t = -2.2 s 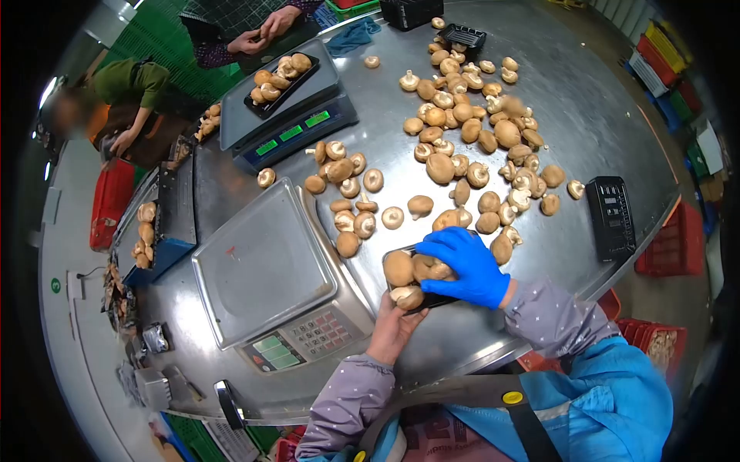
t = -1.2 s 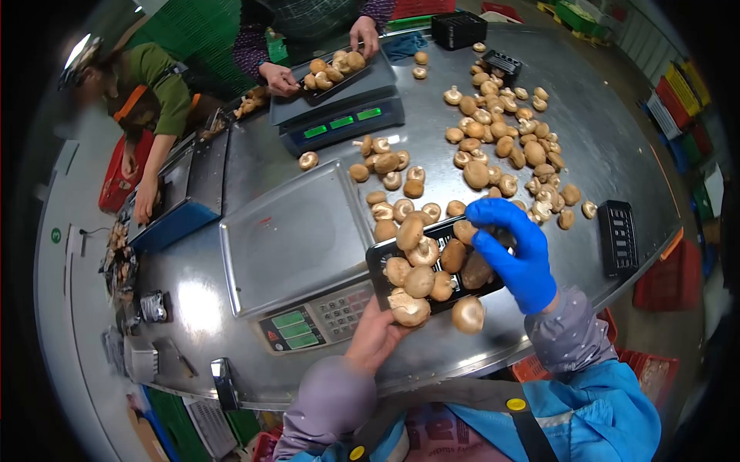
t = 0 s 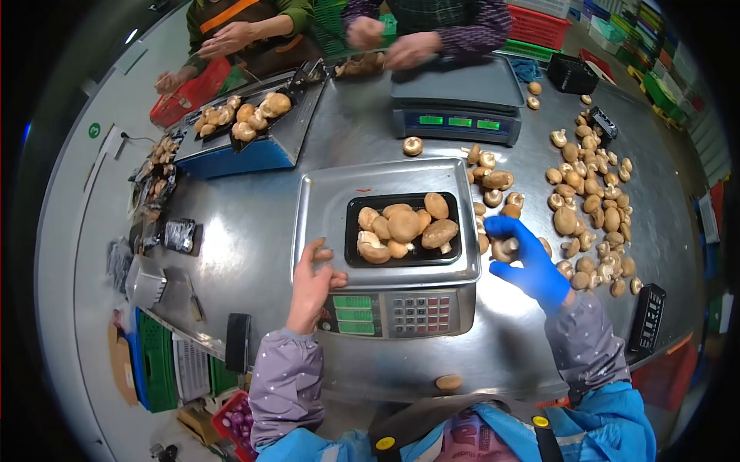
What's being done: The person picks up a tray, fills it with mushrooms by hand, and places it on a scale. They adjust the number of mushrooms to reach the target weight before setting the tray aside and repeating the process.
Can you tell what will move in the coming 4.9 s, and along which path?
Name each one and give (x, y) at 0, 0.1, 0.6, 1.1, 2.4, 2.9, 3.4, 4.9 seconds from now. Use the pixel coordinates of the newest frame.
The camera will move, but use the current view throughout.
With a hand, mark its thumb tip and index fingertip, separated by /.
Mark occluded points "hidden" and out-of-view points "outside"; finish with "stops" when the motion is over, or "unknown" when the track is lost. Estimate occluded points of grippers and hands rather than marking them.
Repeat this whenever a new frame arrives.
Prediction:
black plastic tray: (402, 230) (402, 230) (402, 230) (402, 230) (402, 230) (329, 196) (261, 219) (269, 204)
brown mushroom: (505, 248) (508, 268) (458, 342) (319, 250) (356, 230) (282, 204) hidden hidden
brown mushroom with white stem: (413, 146) (413, 146) (413, 146) (413, 146) (413, 146) (413, 146) (413, 146) (475, 159)
left hand: (330, 268)/(324, 243) (325, 275)/(321, 251) (458, 367)/(458, 339) (331, 255)/(323, 242) (340, 253)/(334, 234) (289, 234)/(280, 211) (248, 253)/(237, 242) (263, 263)/(257, 257)
right hand: (492, 266)/(490, 231) (502, 284)/(496, 251) (460, 343)/(462, 325) (444, 398)/(433, 381) (463, 232)/(465, 201) (438, 203)/(435, 180) (443, 148)/(439, 138) (474, 171)/(472, 161)

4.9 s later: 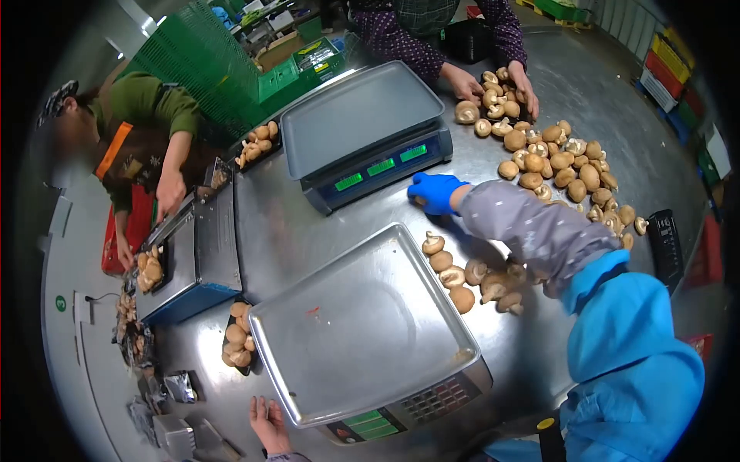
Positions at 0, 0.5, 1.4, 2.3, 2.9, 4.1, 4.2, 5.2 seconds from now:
left hand: (262, 403)/(254, 397) (281, 433)/(270, 421) (523, 388)/(517, 373) (533, 388)/(528, 375) (532, 388)/(526, 376) (532, 388)/(527, 376) (532, 388)/(527, 376) (536, 394)/(528, 380)
right hand: (422, 215)/(414, 203) (483, 323)/(473, 302) (604, 303)/(600, 293) (662, 265)/(665, 265) (658, 263)/(661, 262) (661, 270)/(665, 269) stops

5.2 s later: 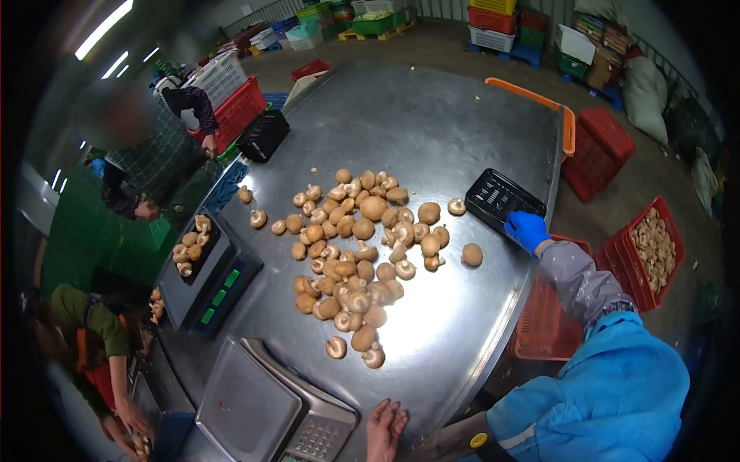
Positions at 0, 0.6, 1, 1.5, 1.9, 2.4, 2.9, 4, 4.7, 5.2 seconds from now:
black plastic tray: (505, 204) (376, 400) (364, 328) (368, 319) (372, 337) (366, 359) (323, 378) (251, 424) (251, 424) (230, 426)
brown mushroom: hidden hidden hidden hidden hidden hidden (382, 414) (336, 401) (245, 430) hidden
left hand: (392, 411)/(390, 400) (359, 433)/(377, 417) (345, 355)/(353, 353) (354, 330)/(348, 322) (369, 377)/(353, 362) (364, 395)/(351, 378) (318, 416)/(301, 394) outside outside/(234, 459) (232, 450)/(220, 436)
right hand: (506, 225)/(512, 224) (418, 390)/(418, 385) (337, 279)/(331, 260) (349, 313)/(337, 291) (380, 260)/(372, 255) (333, 400)/(310, 379) (263, 377)/(251, 354) (356, 403)/(348, 391) (256, 413)/(235, 392) (221, 399)/(226, 377)

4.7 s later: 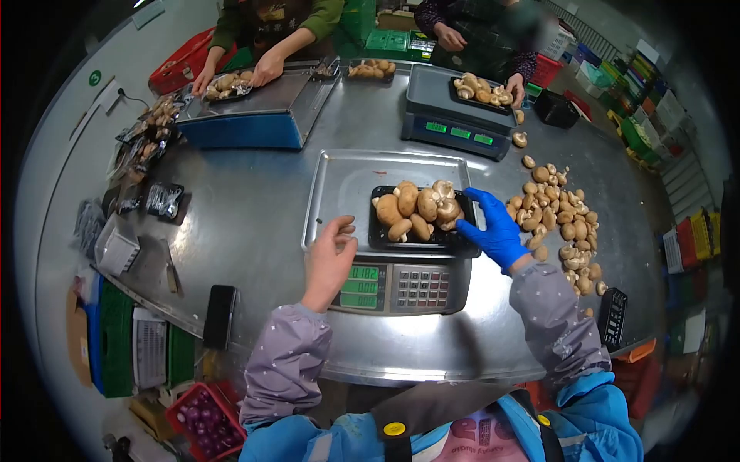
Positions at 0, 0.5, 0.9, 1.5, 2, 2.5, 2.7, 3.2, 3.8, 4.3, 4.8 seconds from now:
black plastic tray: (423, 219) (397, 196) (269, 167) (263, 195) (280, 183) (269, 185) stops
black plastic tray: (612, 319) (612, 319) (612, 319) (612, 319) (612, 319) (615, 318) (616, 319) (559, 326) (566, 283) (564, 291) (552, 304)
left hand: (352, 238)/(350, 217) (349, 209)/(346, 188) (240, 194)/(234, 180) (245, 225)/(237, 220) (312, 200)/(309, 188) (443, 211)/(434, 196) (489, 239)/(481, 225) (539, 321)/(536, 325) (546, 280)/(546, 284) (549, 280)/(546, 272) (530, 311)/(528, 294)
right hand: (464, 222)/(473, 192) (452, 179)/(455, 174) (485, 196)/(477, 195) (572, 280)/(566, 281) (602, 325)/(609, 324) (606, 327)/(607, 330) (611, 326)/(611, 328) (564, 349)/(564, 346) (592, 213)/(592, 210) (578, 250)/(571, 241) (589, 276)/(586, 270)

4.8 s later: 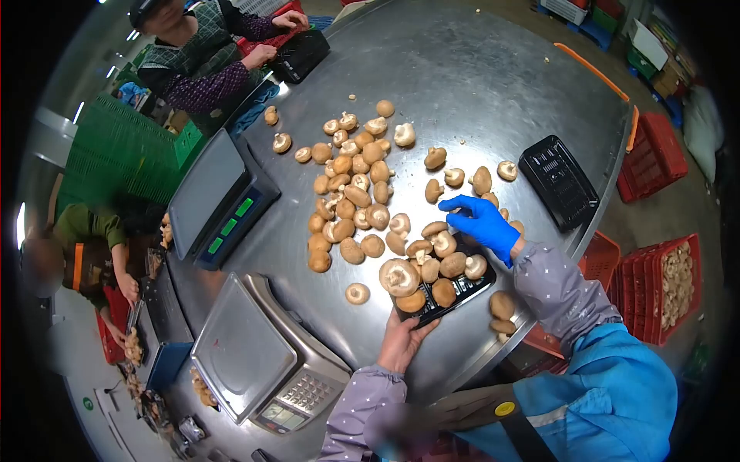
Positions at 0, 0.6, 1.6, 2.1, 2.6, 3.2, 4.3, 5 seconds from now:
black plastic tray: (442, 281) (415, 321) (237, 363) (237, 367) (237, 367) (226, 379) (131, 360) (131, 360)
brown mushroom with white stem: hidden hidden (408, 253) (254, 360) (255, 358) (256, 358) hidden hidden
left hand: (418, 320)/(408, 294) (394, 357)/(389, 333) (236, 394)/(225, 377) (232, 422)/(223, 408) (230, 431)/(222, 419) (241, 394)/(232, 379) (172, 365)/(168, 358) (240, 374)/(237, 358)
right hand: (448, 221)/(441, 212) (376, 357)/(353, 321) (388, 284)/(383, 258) (246, 377)/(219, 366) (312, 369)/(294, 357) (262, 361)/(250, 325) (447, 346)/(443, 327) (556, 214)/(562, 204)

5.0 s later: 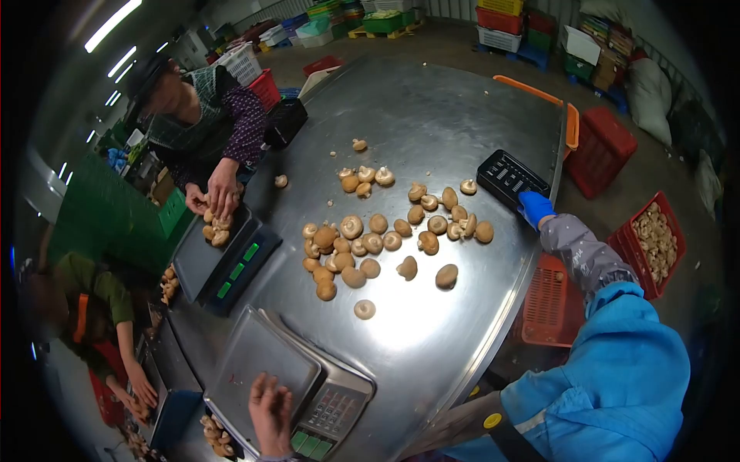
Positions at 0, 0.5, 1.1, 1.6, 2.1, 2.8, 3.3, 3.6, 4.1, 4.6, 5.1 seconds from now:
black plastic tray: (512, 181) (512, 183) (467, 328) (451, 254) (453, 262) (450, 279) (425, 302) (415, 310) (355, 344) (252, 388) (244, 395)
round brown mushroom: (370, 268) (370, 268) (370, 268) (370, 268) (370, 268) (370, 268) (370, 268) (370, 268) (370, 268) (360, 275) (266, 338)
left hand: (268, 386)/(263, 374) (377, 353)/(374, 343) (440, 350)/(451, 347) (427, 279)/(434, 280) (431, 284)/(425, 274) (437, 315)/(430, 306) (418, 340)/(407, 327) (410, 348)/(396, 329) (345, 386)/(332, 367) (256, 421)/(246, 410) (250, 439)/(241, 429)
right hand: (516, 208)/(519, 199) (519, 202)/(522, 201) (503, 334)/(501, 329) (424, 184)/(429, 169) (427, 254)/(419, 242) (473, 238)/(464, 213) (445, 251)/(438, 230) (405, 327)/(373, 309) (381, 263)/(370, 251) (359, 291)/(339, 278) (258, 363)/(239, 348)

